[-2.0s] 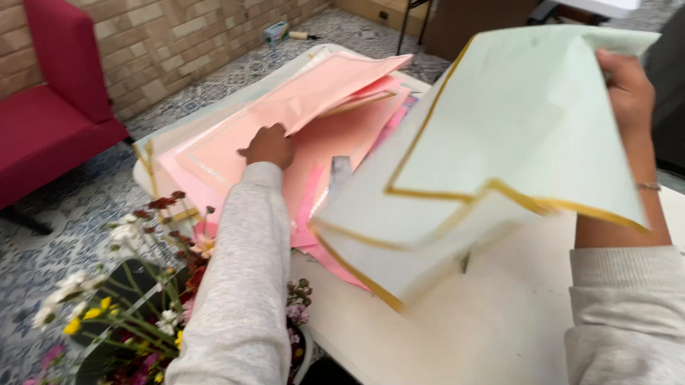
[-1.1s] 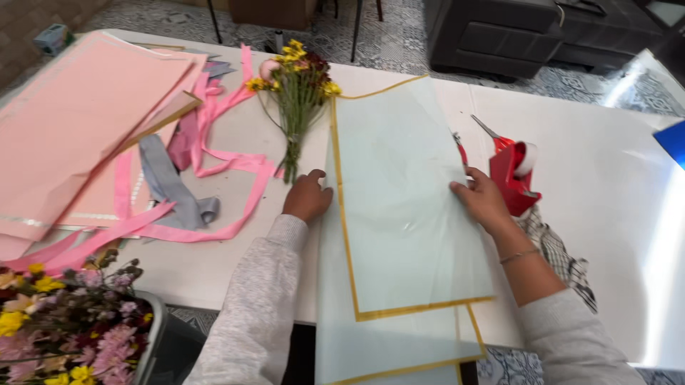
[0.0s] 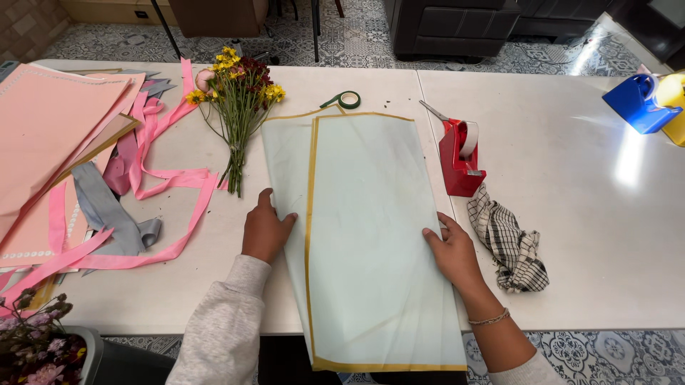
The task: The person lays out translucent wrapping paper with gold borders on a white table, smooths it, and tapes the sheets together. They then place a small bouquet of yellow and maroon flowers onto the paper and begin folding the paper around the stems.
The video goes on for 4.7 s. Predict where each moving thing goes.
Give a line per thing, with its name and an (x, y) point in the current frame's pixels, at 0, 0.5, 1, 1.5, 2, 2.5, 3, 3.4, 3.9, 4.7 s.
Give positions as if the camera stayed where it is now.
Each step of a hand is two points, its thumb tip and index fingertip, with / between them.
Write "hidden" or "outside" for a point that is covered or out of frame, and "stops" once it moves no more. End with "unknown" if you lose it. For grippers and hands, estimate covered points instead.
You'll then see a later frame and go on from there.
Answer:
mint wrapping sheet with gold border: (375, 235) (363, 235) (353, 233) (354, 224) (360, 227) (361, 219) (358, 217) (359, 220) stops
mint wrapping sheet with gold border: (291, 203) (273, 227) (263, 192) (270, 183) stops
left hand: (293, 214)/(267, 192) (251, 211)/(241, 191) (304, 226)/(275, 197) (288, 194)/(290, 198) (298, 203)/(295, 210) (294, 204)/(288, 205) (344, 238)/(324, 206) (349, 256)/(326, 205) (348, 247)/(321, 203) (330, 228)/(312, 193)
right hand: (430, 231)/(439, 216) (415, 234)/(430, 211) (407, 231)/(419, 203) (419, 227)/(423, 208) (334, 259)/(335, 216) (354, 229)/(374, 198) (354, 226)/(374, 196) (366, 191)/(379, 160) (377, 192)/(398, 168) (394, 262)/(408, 229)

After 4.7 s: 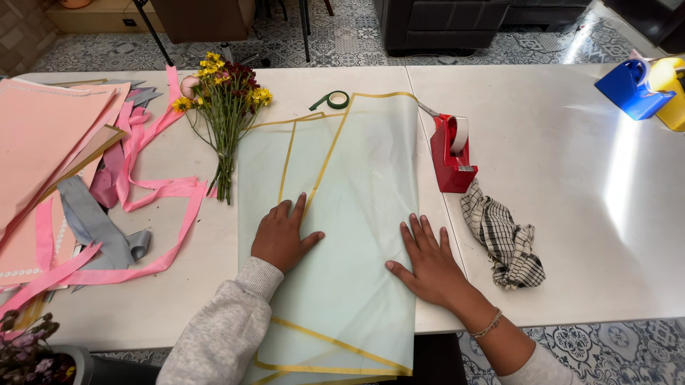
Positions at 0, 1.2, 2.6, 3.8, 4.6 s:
left hand: (321, 231)/(302, 196) (344, 257)/(307, 211) (345, 256)/(306, 211) (348, 261)/(307, 213) (347, 271)/(308, 212)
right hand: (387, 263)/(400, 228) (351, 246)/(354, 203) (413, 190)/(413, 186) (407, 171)/(408, 173) (392, 150)/(403, 152)

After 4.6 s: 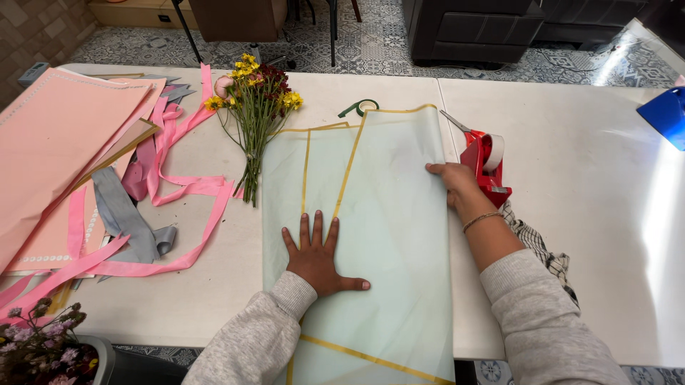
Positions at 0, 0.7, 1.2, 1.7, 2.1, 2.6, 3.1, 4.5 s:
mint wrapping sheet with gold border: (377, 241) (376, 238) (377, 239) (379, 238) (381, 237) (387, 234) (388, 223) (378, 235)
left hand: (373, 288)/(336, 222) (370, 274)/(333, 220) (367, 281)/(331, 221) (366, 266)/(330, 220) (331, 236)/(292, 218) (342, 261)/(345, 253) (357, 253)/(360, 246) (327, 246)/(305, 209)
right hand: (423, 165)/(433, 166) (419, 185)/(429, 180) (420, 212)/(429, 201) (422, 221)/(437, 200) (423, 220)/(439, 197) (420, 216)/(439, 192) (422, 217)/(440, 193) (412, 215)/(432, 193)

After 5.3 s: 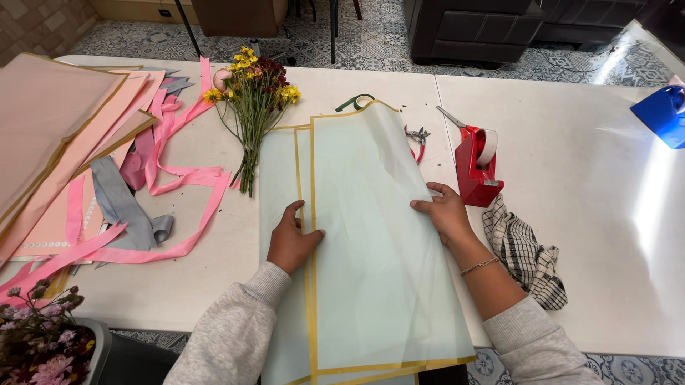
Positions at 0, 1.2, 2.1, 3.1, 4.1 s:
mint wrapping sheet with gold border: (375, 235) (374, 240) (338, 242) stops
left hand: (319, 232)/(299, 204) (320, 235)/(311, 209) (396, 260)/(373, 213) (397, 265)/(376, 211) (401, 276)/(389, 222)
right hand: (410, 206)/(428, 186) (418, 185)/(418, 188) (376, 186)/(380, 191) (382, 150)/(386, 148) (385, 151)/(390, 140)

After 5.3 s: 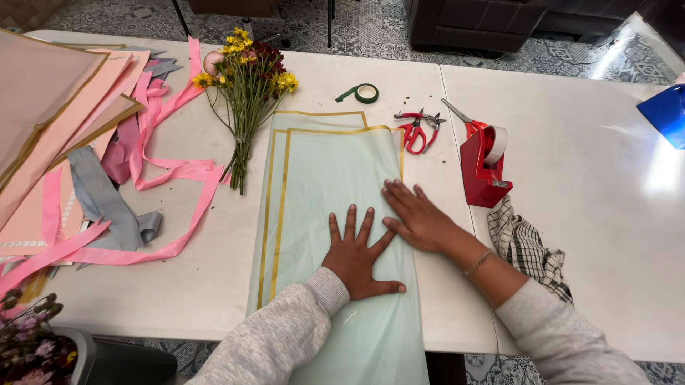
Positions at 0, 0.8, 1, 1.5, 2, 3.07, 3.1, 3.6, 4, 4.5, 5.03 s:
mint wrapping sheet with gold border: (342, 248) (341, 257) (345, 257) (347, 258) (366, 255) (404, 217) (402, 211) (259, 238) (264, 271) (278, 269) (285, 263)
mint wrapping sheet with gold border: (258, 241) (258, 241) (258, 241) (258, 241) (258, 241) (258, 241) (258, 241) (369, 235) (371, 236) (373, 234) (378, 229)
left hand: (407, 291)/(394, 230) (290, 260)/(259, 230) (289, 264)/(255, 233) (296, 261)/(255, 234) (294, 249)/(275, 230) (336, 226)/(291, 205) (337, 226)/(293, 204) (216, 250)/(155, 225) (204, 276)/(158, 255) (220, 278)/(180, 255) (230, 272)/(187, 248)
right hand: (383, 221)/(381, 194) (385, 175)/(391, 156) (391, 183)/(405, 159) (411, 231)/(412, 231) (419, 221)/(422, 215) (477, 204)/(476, 194) (482, 201)/(481, 192) (369, 225)/(381, 197) (388, 240)/(407, 217) (392, 226)/(405, 223) (399, 232)/(406, 230)

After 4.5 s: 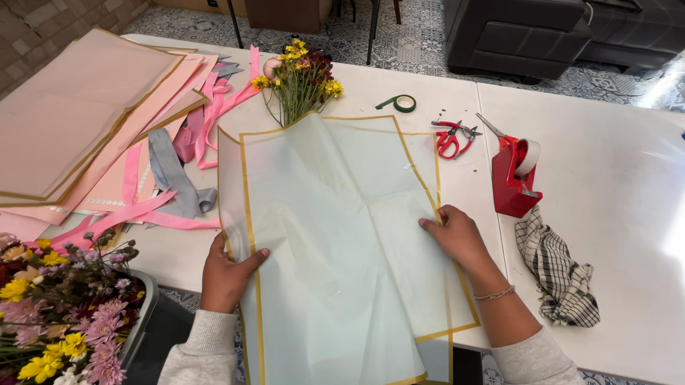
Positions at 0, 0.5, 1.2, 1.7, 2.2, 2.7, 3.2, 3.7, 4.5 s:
mint wrapping sheet with gold border: (316, 251) (322, 247) (322, 244) (332, 245) (317, 217) (323, 222) (321, 217) (327, 226) (331, 210)
mint wrapping sheet with gold border: (405, 230) (409, 227) (415, 228) (508, 238) (415, 216) (412, 231) (403, 234) (417, 230) (420, 228)
left hand: (267, 251)/(234, 229) (276, 246)/(240, 223) (276, 244)/(236, 223) (283, 246)/(250, 221) (303, 233)/(257, 211) (304, 234)/(256, 211) (305, 236)/(257, 207) (316, 239)/(267, 211) (361, 275)/(360, 242)
right hand: (423, 224)/(436, 224) (429, 233)/(436, 231) (440, 225)/(452, 209) (581, 166)/(584, 155) (496, 199)/(509, 184) (468, 241)/(480, 225) (395, 301)/(413, 251) (402, 305)/(407, 250) (381, 344)/(382, 279)

